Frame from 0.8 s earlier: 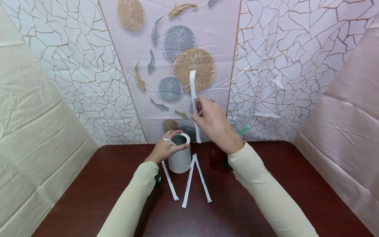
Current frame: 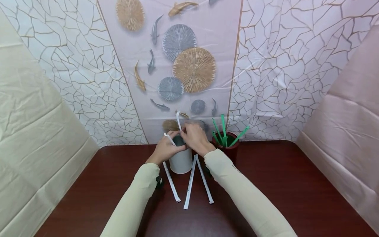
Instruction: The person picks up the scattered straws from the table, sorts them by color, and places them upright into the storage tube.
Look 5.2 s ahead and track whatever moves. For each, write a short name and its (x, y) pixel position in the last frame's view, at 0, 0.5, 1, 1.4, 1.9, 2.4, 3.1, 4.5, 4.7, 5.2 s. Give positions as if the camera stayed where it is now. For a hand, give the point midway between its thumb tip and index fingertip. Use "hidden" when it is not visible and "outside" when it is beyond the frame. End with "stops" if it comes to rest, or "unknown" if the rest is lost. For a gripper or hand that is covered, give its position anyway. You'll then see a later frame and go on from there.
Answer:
white paper-wrapped straw: (204, 180) (204, 180) (205, 180) (205, 179) (209, 179) (204, 145) (185, 117) (180, 140) stops
right hand: (185, 131) (195, 138) (205, 172) (207, 175) (209, 173) (207, 143) (187, 117) (201, 160) (198, 171) (200, 174)

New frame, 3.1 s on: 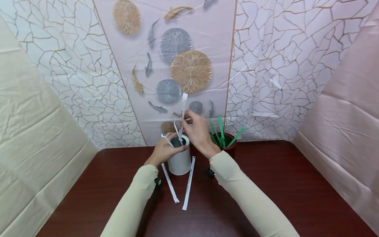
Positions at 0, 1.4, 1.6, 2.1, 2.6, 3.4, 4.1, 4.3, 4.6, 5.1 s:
white paper-wrapped straw: (182, 118) (176, 140) stops
white paper-wrapped straw: (189, 183) (189, 183) (190, 182) (197, 183) (199, 165) (187, 117) (186, 130) (184, 134) (181, 133) (181, 133)
right hand: (185, 118) (199, 161) (197, 172) (199, 175) (200, 159) (189, 112) (189, 133) (190, 134) (193, 132) (191, 139)

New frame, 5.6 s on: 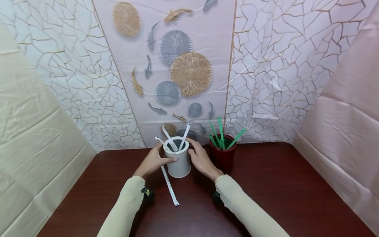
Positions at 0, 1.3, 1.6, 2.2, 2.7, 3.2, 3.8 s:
white paper-wrapped straw: (169, 184) (169, 184) (167, 184) (153, 166) (141, 107) (180, 125) (179, 135)
left hand: (178, 148) (165, 166) (169, 175) (155, 152) (146, 104) (182, 126) (186, 133)
right hand: (191, 141) (175, 144) stops

